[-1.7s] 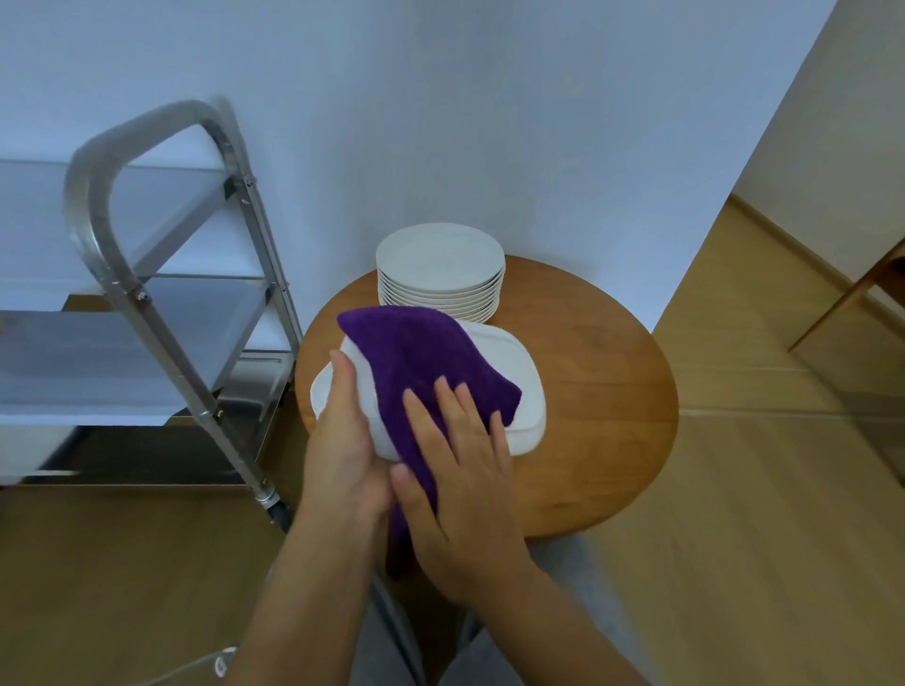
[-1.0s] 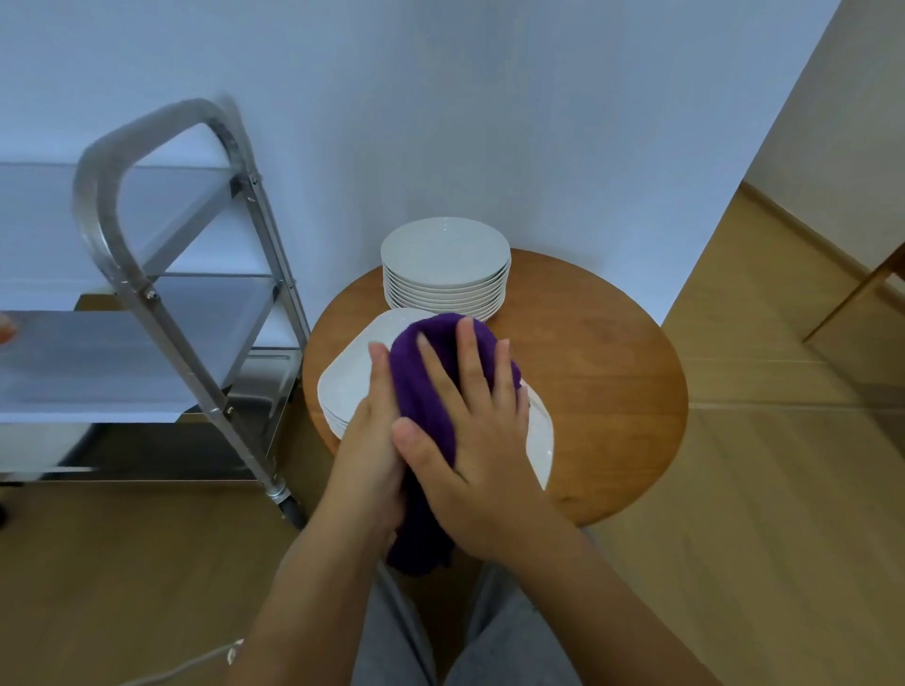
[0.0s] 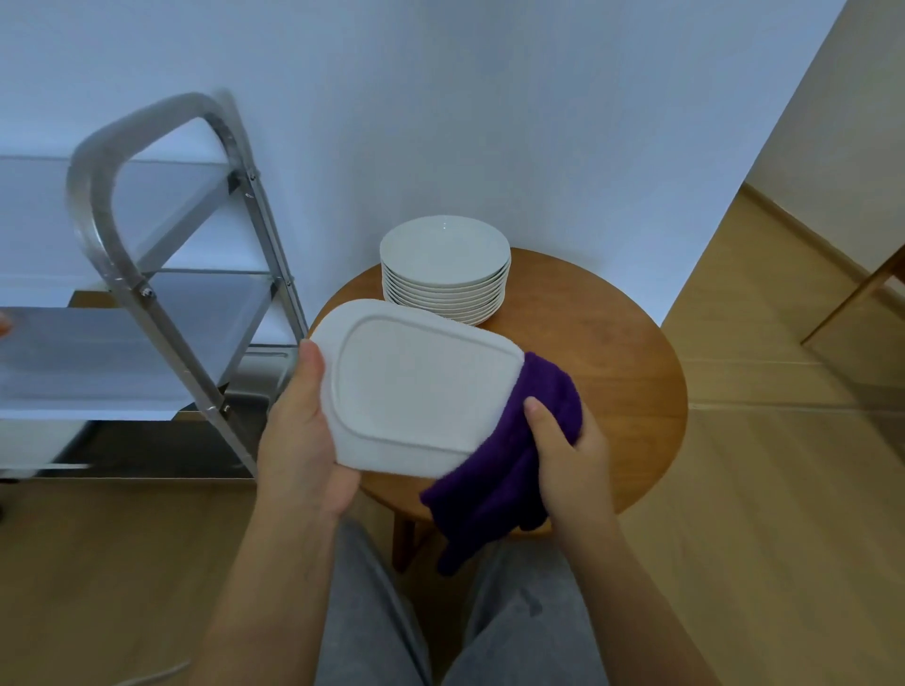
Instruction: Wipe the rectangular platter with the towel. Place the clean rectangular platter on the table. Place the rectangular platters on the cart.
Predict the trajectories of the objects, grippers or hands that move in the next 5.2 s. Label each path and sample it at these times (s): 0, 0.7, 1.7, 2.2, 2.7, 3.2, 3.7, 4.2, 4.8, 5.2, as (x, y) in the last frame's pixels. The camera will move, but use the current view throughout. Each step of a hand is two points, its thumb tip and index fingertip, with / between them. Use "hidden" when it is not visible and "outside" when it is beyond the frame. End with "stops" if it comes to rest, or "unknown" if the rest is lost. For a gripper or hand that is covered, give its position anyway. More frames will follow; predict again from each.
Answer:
purple towel: (509, 460) (522, 433) (492, 430) stops
white rectangular platter: (420, 388) (401, 349) (385, 360) (381, 367) (403, 355) (404, 364) (404, 351) (305, 186) outside outside
stack of white rectangular platters: (365, 375) (365, 375) (365, 375) (350, 317) (371, 316) (380, 318) (384, 302) (251, 53) outside outside
left hand: (314, 344)/(345, 337) (428, 396)/(410, 393) (349, 379)/(325, 357) (347, 399)/(315, 394) (334, 344)/(337, 351) (331, 366)/(343, 364) (326, 332)/(342, 362) (210, 195)/(233, 176) outside outside
right hand: (526, 397)/(535, 382) (526, 384)/(561, 360) (455, 339)/(474, 322) (438, 330)/(437, 330) (475, 356)/(479, 376) (480, 348)/(464, 354) (475, 332)/(458, 342) (413, 187)/(398, 188) outside outside

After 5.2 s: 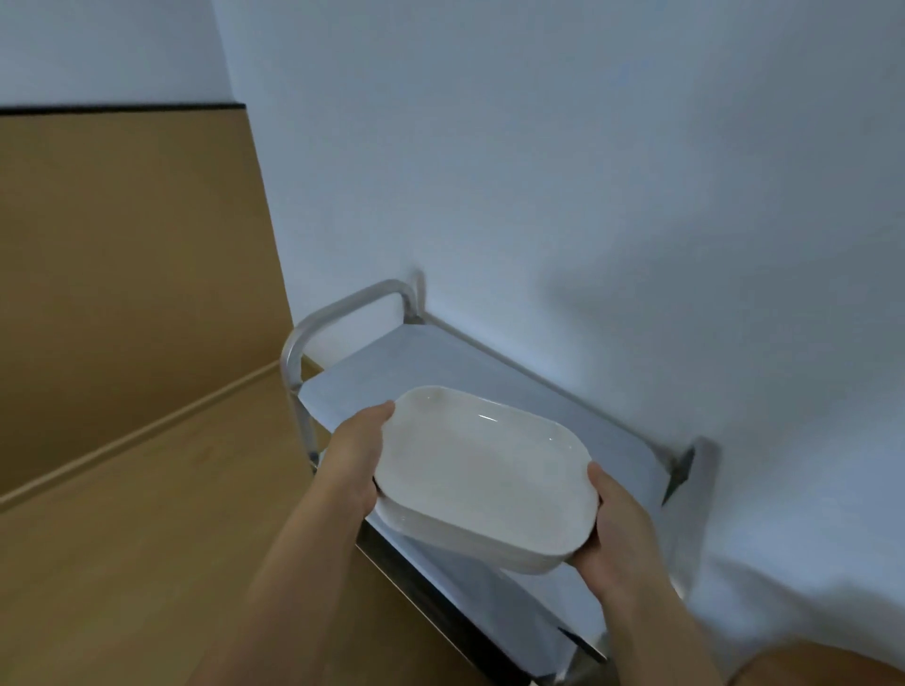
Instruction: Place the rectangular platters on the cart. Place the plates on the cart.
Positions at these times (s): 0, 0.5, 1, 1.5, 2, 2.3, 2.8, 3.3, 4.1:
white rectangular platter: (485, 472) (427, 361) (414, 346) (411, 357) (415, 366) stops
stack of white rectangular platters: (484, 481) (427, 371) (415, 352) (412, 363) (415, 372) stops
left hand: (392, 402)/(396, 411) (361, 325)/(364, 338) (375, 321)/(381, 325) (388, 334)/(395, 345) (389, 344)/(397, 350) (423, 336)/(431, 333) (555, 448)/(572, 441) (768, 685)/(790, 683) outside
right hand: (581, 467)/(560, 460) (494, 359)/(484, 360) (470, 358)/(461, 355) (460, 371)/(450, 368) (462, 379)/(451, 376) (476, 382)/(489, 388) (586, 514)/(598, 513) outside outside

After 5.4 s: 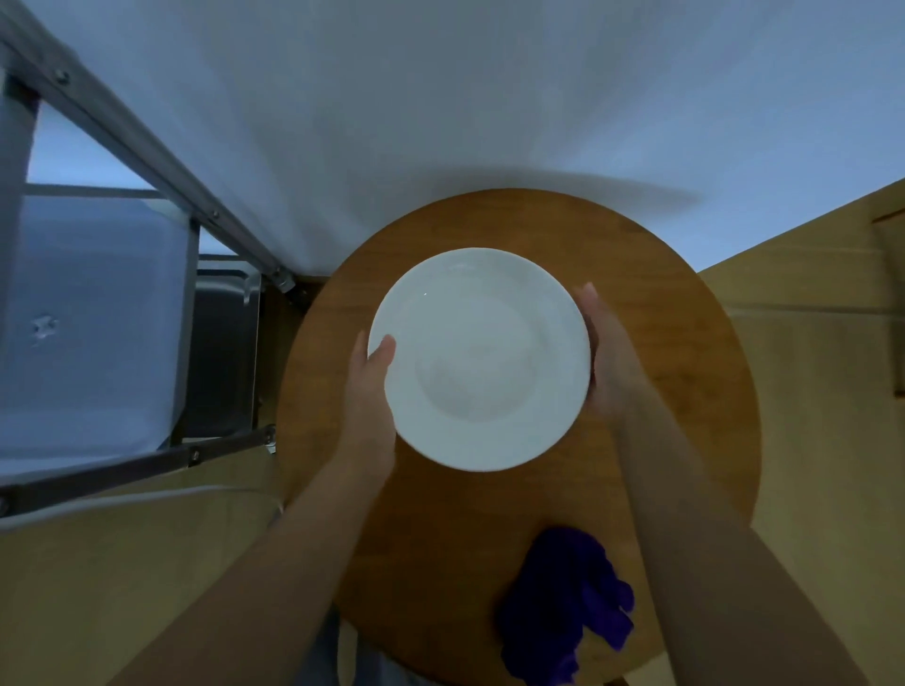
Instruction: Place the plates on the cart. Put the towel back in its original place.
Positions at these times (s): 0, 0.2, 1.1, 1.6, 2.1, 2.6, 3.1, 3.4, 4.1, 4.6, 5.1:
stack of white round plates: (479, 359) (477, 360) (470, 372) (465, 386) (309, 460) hidden outside outside outside outside outside
left hand: (389, 337)/(377, 326) (386, 341)/(387, 334) (380, 367)/(383, 353) (369, 361)/(384, 356) (35, 411)/(73, 413) unknown
right hand: (581, 287)/(536, 304) (552, 295)/(538, 305) (530, 299)/(511, 311) (558, 324)/(509, 330) (478, 345)/(383, 374) unknown

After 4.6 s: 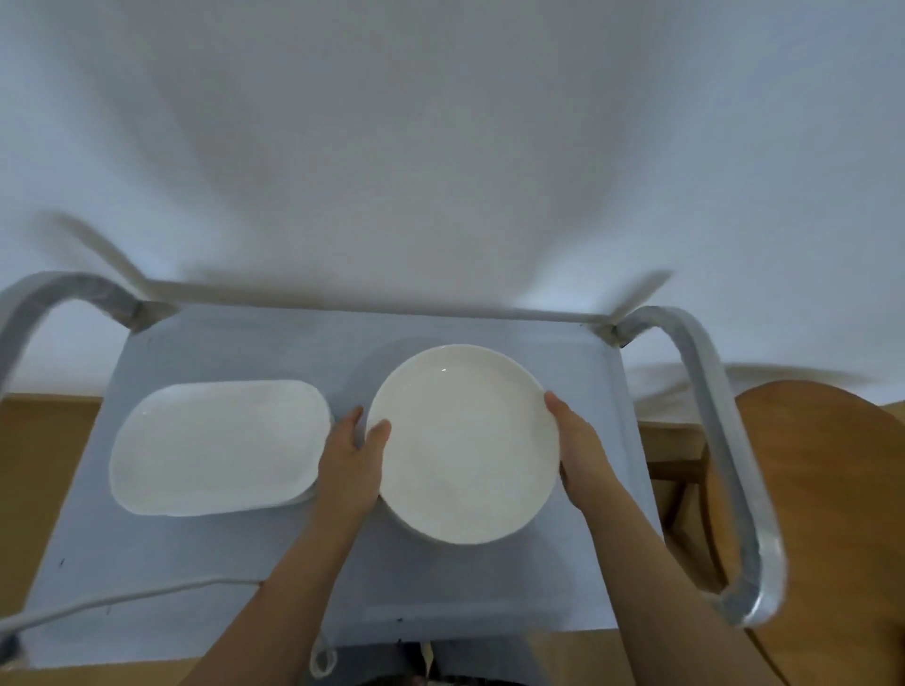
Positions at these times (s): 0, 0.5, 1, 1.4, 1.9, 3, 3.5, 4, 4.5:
stack of white round plates: (462, 444) (444, 442) stops
left hand: (383, 424)/(370, 412) (580, 486)/(569, 424) outside outside outside outside outside outside outside
right hand: (546, 393)/(525, 410) (713, 502)/(703, 473) outside outside outside outside outside outside outside

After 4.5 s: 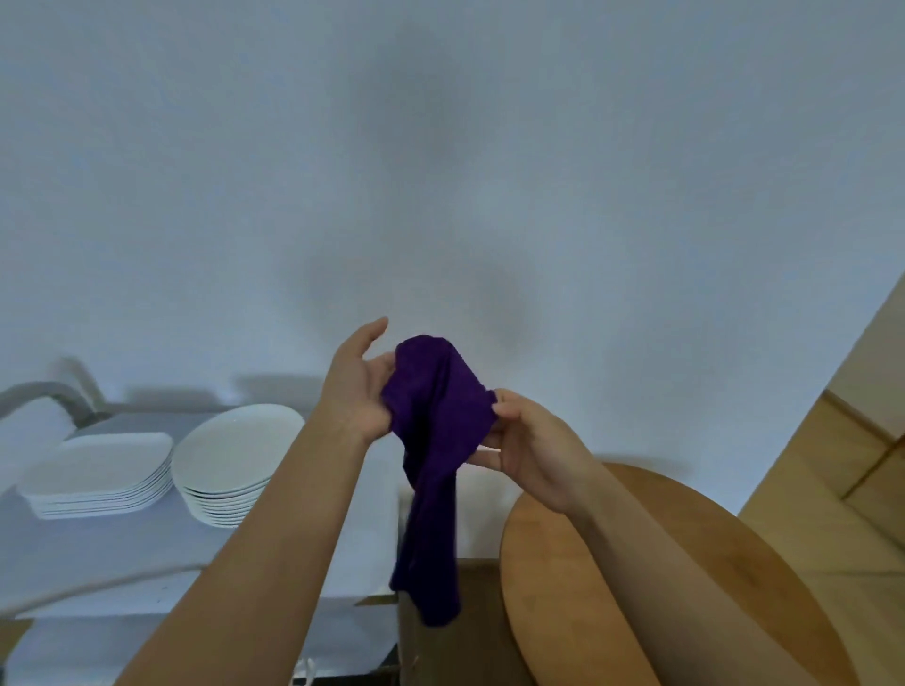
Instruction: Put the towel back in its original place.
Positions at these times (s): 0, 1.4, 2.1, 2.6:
purple towel: (436, 431) (414, 457) (407, 433) (410, 469)
left hand: (399, 319)/(437, 346) (358, 436)/(369, 403) (360, 395)/(358, 398) (386, 435)/(370, 437)
right hand: (482, 408)/(466, 415) (473, 430)/(472, 403) (443, 393)/(441, 394) (444, 431)/(450, 428)

